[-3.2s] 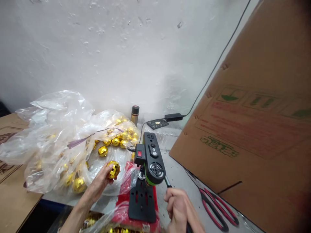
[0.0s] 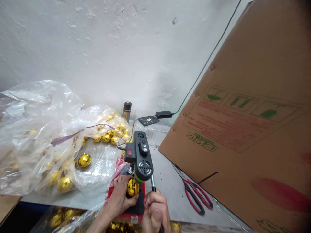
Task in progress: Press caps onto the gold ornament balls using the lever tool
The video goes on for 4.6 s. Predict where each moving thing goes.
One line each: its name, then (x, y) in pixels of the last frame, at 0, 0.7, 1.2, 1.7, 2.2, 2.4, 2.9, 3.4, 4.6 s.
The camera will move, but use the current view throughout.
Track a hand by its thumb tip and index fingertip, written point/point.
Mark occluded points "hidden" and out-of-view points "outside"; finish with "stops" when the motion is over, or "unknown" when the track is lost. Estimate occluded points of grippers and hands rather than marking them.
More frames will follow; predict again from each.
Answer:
gold ornament ball: (133, 188) (134, 188) (122, 212) hidden hidden hidden hidden hidden hidden
gold ornament ball: (85, 161) (85, 161) (85, 161) (94, 159) (122, 183) (127, 185) (133, 187) stops
press lever with black grip: (154, 189) (149, 191) (156, 185) (156, 185) (158, 183) (158, 183) (157, 183) (154, 189) (154, 189)
left hand: (133, 195)/(134, 182) (134, 195)/(135, 181) (111, 196)/(110, 178) (97, 162)/(97, 153) (125, 179)/(124, 178) (132, 185)/(128, 176) (134, 192)/(133, 181) (133, 194)/(132, 182) (133, 194)/(134, 180)
right hand: (156, 208)/(145, 213) (153, 210)/(143, 215) (160, 193)/(151, 209) (159, 194)/(151, 211) (161, 190)/(154, 209) (161, 192)/(154, 211) (161, 193)/(154, 211) (159, 205)/(145, 214) (156, 206)/(145, 212)

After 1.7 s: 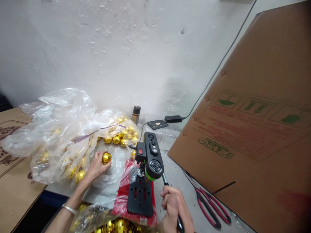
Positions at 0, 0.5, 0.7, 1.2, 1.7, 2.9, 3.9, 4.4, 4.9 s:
gold ornament ball: (106, 158) (132, 182) (137, 185) (142, 188) (142, 189) (142, 189) (141, 199) hidden hidden
left hand: (108, 161)/(108, 154) (135, 179)/(133, 180) (141, 187)/(137, 178) (143, 195)/(142, 184) (141, 196)/(141, 185) (142, 196)/(143, 183) (140, 210)/(141, 190) unknown
right hand: (170, 193)/(162, 209) (172, 189)/(165, 206) (173, 191)/(165, 208) (172, 192)/(165, 209) (170, 205)/(156, 213) (166, 207)/(156, 212) (174, 189)/(165, 206) unknown

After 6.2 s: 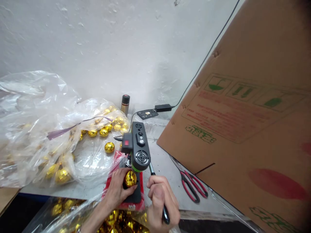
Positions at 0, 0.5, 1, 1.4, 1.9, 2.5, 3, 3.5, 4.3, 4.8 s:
gold ornament ball: (130, 179) (130, 180) (130, 180) (130, 180) (131, 179) (124, 196) hidden hidden hidden hidden
gold ornament ball: (109, 148) (109, 148) (109, 148) (109, 148) (109, 148) (109, 148) (111, 148) (115, 169) (131, 180) (130, 178)
press lever with black grip: (153, 174) (150, 179) (150, 180) (149, 180) (147, 183) (152, 173) (150, 177) (153, 170) (153, 173) (150, 179)
left hand: (132, 184)/(130, 172) (132, 185)/(131, 172) (131, 185)/(130, 174) (131, 185)/(131, 173) (132, 184)/(131, 173) (127, 209)/(123, 181) (113, 141)/(110, 144) (118, 167)/(117, 159) (133, 185)/(131, 171) (133, 185)/(131, 174)
right hand: (155, 186)/(147, 200) (153, 194)/(142, 202) (152, 197)/(140, 203) (152, 197)/(140, 202) (148, 198)/(138, 201) (156, 181)/(148, 200) (154, 187)/(145, 203) (157, 176)/(150, 195) (156, 182)/(148, 199) (152, 195)/(141, 202)

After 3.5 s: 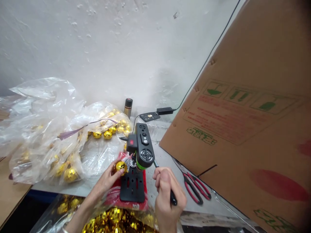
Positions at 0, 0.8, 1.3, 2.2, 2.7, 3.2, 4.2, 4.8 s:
gold ornament ball: (121, 168) (136, 180) (135, 179) (135, 179) (135, 179) (135, 179) hidden hidden
gold ornament ball: hidden (114, 148) (114, 148) (114, 148) (114, 148) (114, 148) (115, 149) (119, 179)
press lever with black grip: (158, 168) (158, 171) (155, 178) (155, 178) (155, 179) (151, 181) (156, 173) (158, 169)
left hand: (123, 167)/(122, 160) (137, 186)/(136, 172) (137, 186)/(136, 175) (136, 187)/(136, 175) (137, 188)/(137, 174) (137, 187)/(137, 173) (120, 149)/(116, 146) (117, 173)/(122, 175)
right hand: (162, 173)/(156, 190) (161, 179)/(154, 194) (157, 193)/(147, 199) (157, 191)/(146, 199) (158, 193)/(148, 200) (151, 197)/(142, 200) (160, 182)/(152, 198) (162, 175)/(155, 188)

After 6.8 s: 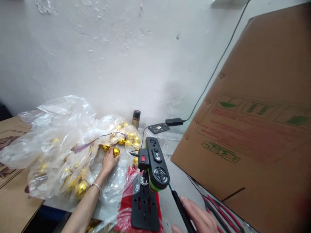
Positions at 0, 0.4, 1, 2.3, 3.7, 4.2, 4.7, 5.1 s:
gold ornament ball: (116, 152) (121, 168) (141, 198) (146, 201) (145, 207) hidden hidden hidden
gold ornament ball: (136, 161) (136, 161) (136, 161) (136, 161) (136, 161) (132, 169) (127, 179) (141, 199)
press lever with black grip: hidden hidden (175, 194) (171, 203) hidden hidden (173, 195) (174, 195)
left hand: (119, 154)/(115, 148) (120, 162)/(122, 165) (145, 201)/(139, 188) (147, 209)/(145, 197) (146, 223)/(145, 199) unknown

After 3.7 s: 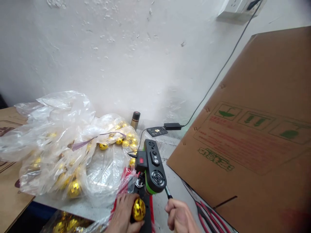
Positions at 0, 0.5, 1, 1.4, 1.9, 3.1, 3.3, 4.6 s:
gold ornament ball: (133, 162) (128, 170) (122, 180) (133, 200) (136, 201) (139, 204) stops
press lever with black grip: hidden hidden (169, 198) (170, 199) (170, 200) (165, 206) (165, 206) (169, 200)

